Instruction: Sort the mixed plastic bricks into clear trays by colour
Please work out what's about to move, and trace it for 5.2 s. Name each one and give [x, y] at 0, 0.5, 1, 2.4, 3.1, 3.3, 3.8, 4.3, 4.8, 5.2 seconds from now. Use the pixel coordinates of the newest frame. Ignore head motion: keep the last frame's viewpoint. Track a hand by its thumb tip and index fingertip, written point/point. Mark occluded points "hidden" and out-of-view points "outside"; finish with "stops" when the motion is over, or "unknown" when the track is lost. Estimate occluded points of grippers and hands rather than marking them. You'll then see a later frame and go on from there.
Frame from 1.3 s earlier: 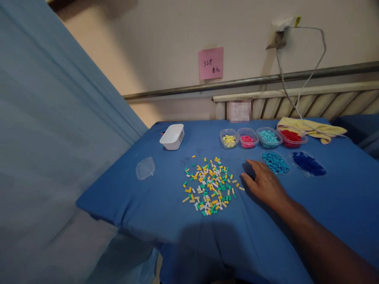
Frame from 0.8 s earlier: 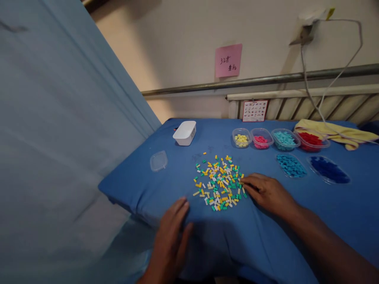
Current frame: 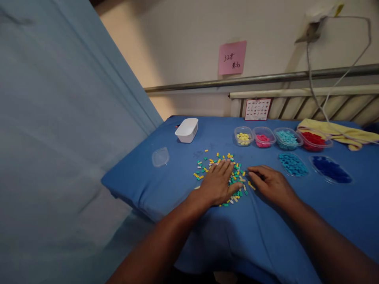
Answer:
pile of mixed yellow, green and white plastic bricks: [223, 179] [225, 180] [228, 184] [224, 181] [222, 177] [222, 176] [228, 172] [226, 175] stops
left hand: [243, 185]/[232, 164] [245, 188]/[231, 167] [236, 184]/[226, 167] [208, 139]/[224, 142] [219, 145]/[227, 148] [212, 139]/[222, 145] [196, 134]/[211, 139] stops
right hand: [250, 174]/[246, 172] [250, 177]/[247, 174] [252, 182]/[250, 179] [247, 175]/[243, 175] [223, 209]/[217, 185] [222, 196]/[218, 175] [200, 194]/[195, 187] [225, 181]/[222, 183] [226, 182]/[223, 184] [262, 161]/[269, 170]

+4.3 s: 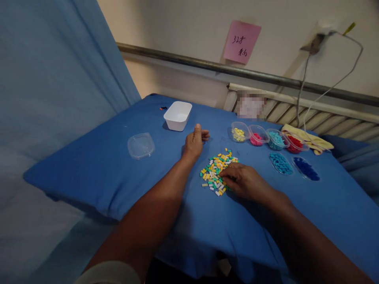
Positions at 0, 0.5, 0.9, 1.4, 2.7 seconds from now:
left hand: [198, 122]/[209, 133] [200, 123]/[209, 135] [200, 121]/[209, 133] [222, 141]/[220, 140] [209, 138]/[209, 137]
right hand: [225, 178]/[221, 181] [226, 180]/[222, 182] [266, 159]/[270, 169] [276, 161]/[272, 156] [244, 173]/[238, 171]

